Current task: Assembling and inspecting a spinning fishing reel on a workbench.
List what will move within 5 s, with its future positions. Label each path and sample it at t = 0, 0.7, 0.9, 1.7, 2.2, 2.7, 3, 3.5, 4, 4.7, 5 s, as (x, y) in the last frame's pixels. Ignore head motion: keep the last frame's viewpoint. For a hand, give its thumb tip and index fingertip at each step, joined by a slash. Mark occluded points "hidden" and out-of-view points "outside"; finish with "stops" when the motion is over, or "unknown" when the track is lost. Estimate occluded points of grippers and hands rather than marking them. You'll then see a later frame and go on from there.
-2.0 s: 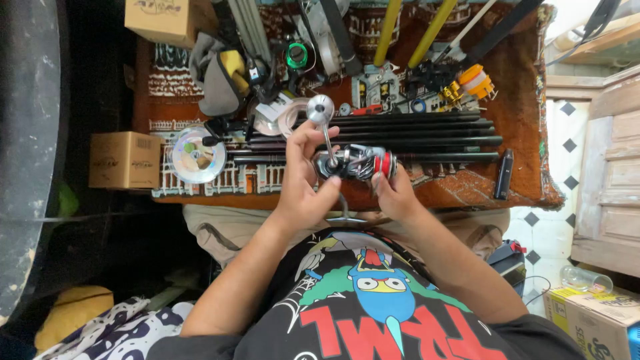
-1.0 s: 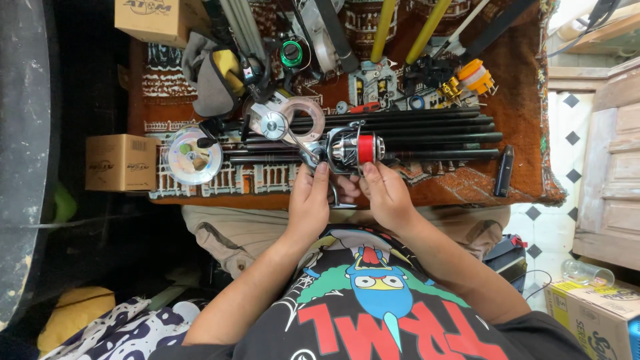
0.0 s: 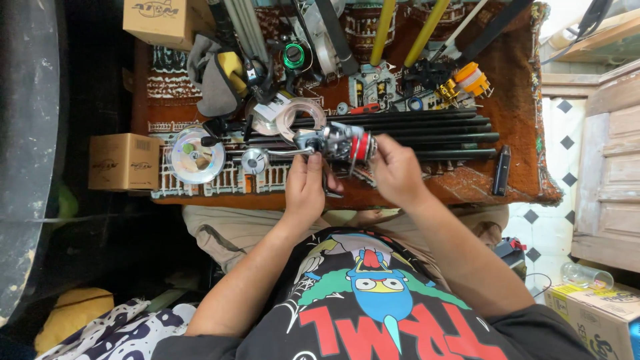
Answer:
silver spinning reel with red line: (337, 144) (334, 151) (334, 141) (341, 160) (334, 151) (338, 158) (328, 153) (327, 149) (337, 158) (342, 161) (336, 157)
left hand: (312, 154)/(326, 169) (310, 154)/(333, 175) (314, 152)/(325, 161) (322, 163)/(328, 171) (315, 162)/(326, 170) (319, 164)/(331, 170) (308, 159)/(322, 165) (311, 158)/(322, 164) (317, 163)/(330, 174) (323, 169)/(332, 174) (315, 167)/(325, 165)
right hand: (369, 152)/(361, 151) (365, 157)/(359, 155) (353, 176)/(354, 172) (377, 153)/(370, 135) (353, 177)/(358, 165) (369, 142)/(367, 136) (357, 172)/(357, 162) (361, 157)/(365, 144) (372, 146)/(365, 133) (374, 140)/(374, 137) (364, 170)/(362, 169)

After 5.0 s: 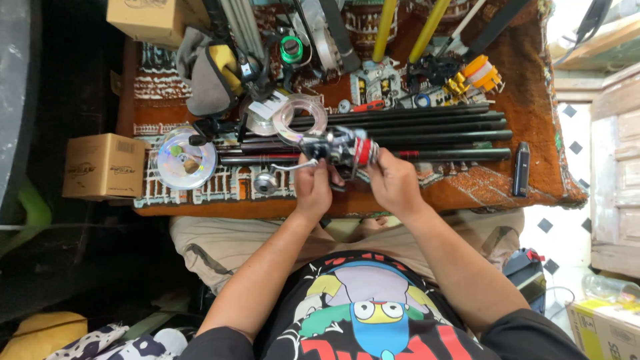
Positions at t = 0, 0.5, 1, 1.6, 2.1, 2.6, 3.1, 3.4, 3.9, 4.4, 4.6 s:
left hand: (319, 159)/(328, 158) (314, 155)/(324, 156) (319, 154)/(331, 162) (319, 154)/(331, 160) (324, 154)/(333, 159) (316, 152)/(330, 160) (316, 151)/(330, 157) (322, 152)/(332, 157) (315, 153)/(327, 156) (326, 160)/(339, 165) (323, 161)/(337, 165)
right hand: (369, 162)/(367, 160) (356, 177)/(360, 156) (377, 137)/(376, 133) (374, 143)/(377, 126) (377, 134)/(371, 124) (376, 153)/(370, 149) (365, 156)/(367, 148) (377, 122)/(375, 118) (357, 166)/(363, 157) (386, 130)/(382, 128) (387, 139)/(384, 115)

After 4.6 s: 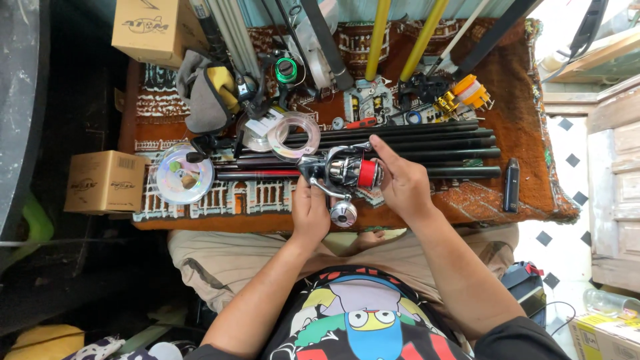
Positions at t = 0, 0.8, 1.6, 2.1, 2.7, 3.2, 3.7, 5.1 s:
silver spinning reel with red line: (341, 171) (332, 167) (333, 170) (340, 180) (326, 172) (335, 180) (333, 173) (324, 146)
left hand: (316, 178)/(330, 182) (308, 178)/(324, 179) (305, 182)/(319, 185) (318, 189)/(336, 219) (303, 184)/(315, 176) (316, 189)/(325, 197) (309, 183)/(323, 177) (304, 161)/(314, 169)
right hand: (378, 157)/(374, 135) (354, 186)/(365, 191) (360, 186)/(358, 180) (372, 160)/(368, 153) (348, 196)/(358, 196) (371, 174)/(375, 163) (350, 195)/(359, 195) (349, 165)/(350, 157)

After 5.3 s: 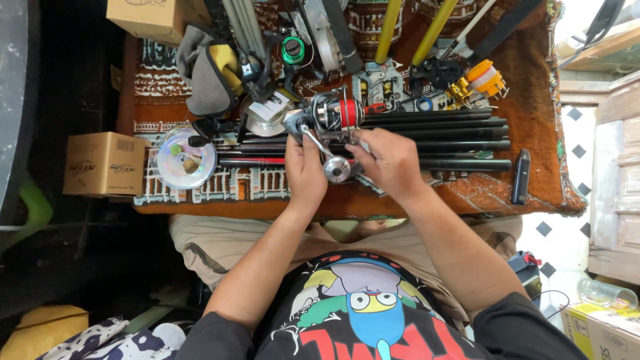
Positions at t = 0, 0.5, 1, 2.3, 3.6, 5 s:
silver spinning reel with red line: (325, 116) (331, 70) (346, 8) (375, 40) (339, 188) (329, 177)
clear plastic spool of pinkish line: (298, 124) (298, 124) (298, 124) (370, 115) (363, 120) (363, 120)
left hand: (304, 136)/(317, 143) (318, 86)/(324, 91) (329, 25)/(334, 25) (349, 40)/(356, 53) (316, 194)/(324, 204) (309, 182)/(319, 192)
right hand: (349, 144)/(351, 134) (361, 56)/(366, 41) outside (383, 161)/(379, 149) (364, 202)/(370, 167) (365, 165)/(361, 153)

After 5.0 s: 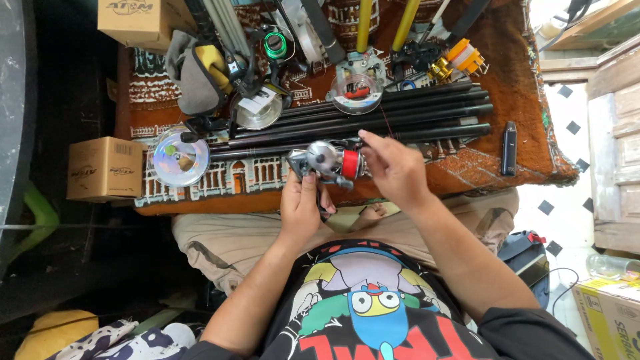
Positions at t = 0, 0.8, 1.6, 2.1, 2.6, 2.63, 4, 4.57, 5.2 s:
silver spinning reel with red line: (327, 164) (329, 161) (329, 160) (327, 156) (320, 150) (320, 150) (329, 144) (339, 146) (322, 133)
left hand: (306, 171)/(318, 180) (309, 168)/(321, 182) (309, 168)/(326, 200) (308, 165)/(318, 178) (298, 163)/(310, 174) (298, 164)/(311, 174) (297, 153)/(313, 166) (311, 155)/(322, 168) (297, 146)/(312, 161)
right hand: (363, 148)/(358, 136) (364, 141)/(359, 136) (357, 156)/(355, 149) (357, 148)/(357, 138) (339, 176)/(343, 170) (340, 176)/(344, 170) (356, 162)/(359, 149) (369, 119)/(365, 118) (346, 158)/(349, 151)

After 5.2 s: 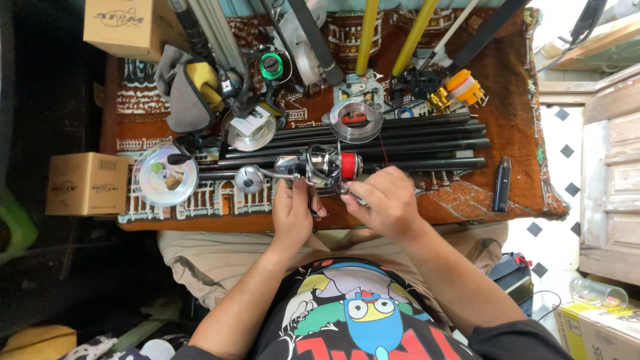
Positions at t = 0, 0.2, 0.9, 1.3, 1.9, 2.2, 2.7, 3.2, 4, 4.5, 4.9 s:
silver spinning reel with red line: (321, 166) (333, 174) (320, 171) (319, 163) (317, 164) (329, 177) (322, 169) (324, 173) (318, 163) (327, 155) (336, 170)
clear plastic spool of pinkish line: (356, 120) (356, 120) (356, 120) (356, 120) (356, 120) (356, 120) (356, 120) (356, 120) (356, 120) (365, 104) (367, 105)
left hand: (295, 176)/(309, 192) (309, 183)/(319, 198) (294, 179)/(312, 208) (292, 174)/(306, 190) (292, 175)/(300, 184) (309, 186)/(317, 196) (302, 180)/(315, 193) (303, 181)/(315, 196) (294, 174)/(307, 186) (302, 167)/(315, 178) (309, 178)/(322, 187)
right hand: (344, 194)/(347, 187) (365, 149)/(364, 149) (342, 182)/(346, 153) (339, 192)/(343, 187) (334, 195)/(335, 182) (361, 161)/(364, 148) (345, 191)/(353, 190) (362, 173)/(353, 151) (362, 157)/(368, 116) (374, 131)/(382, 102) (365, 165)/(369, 131)

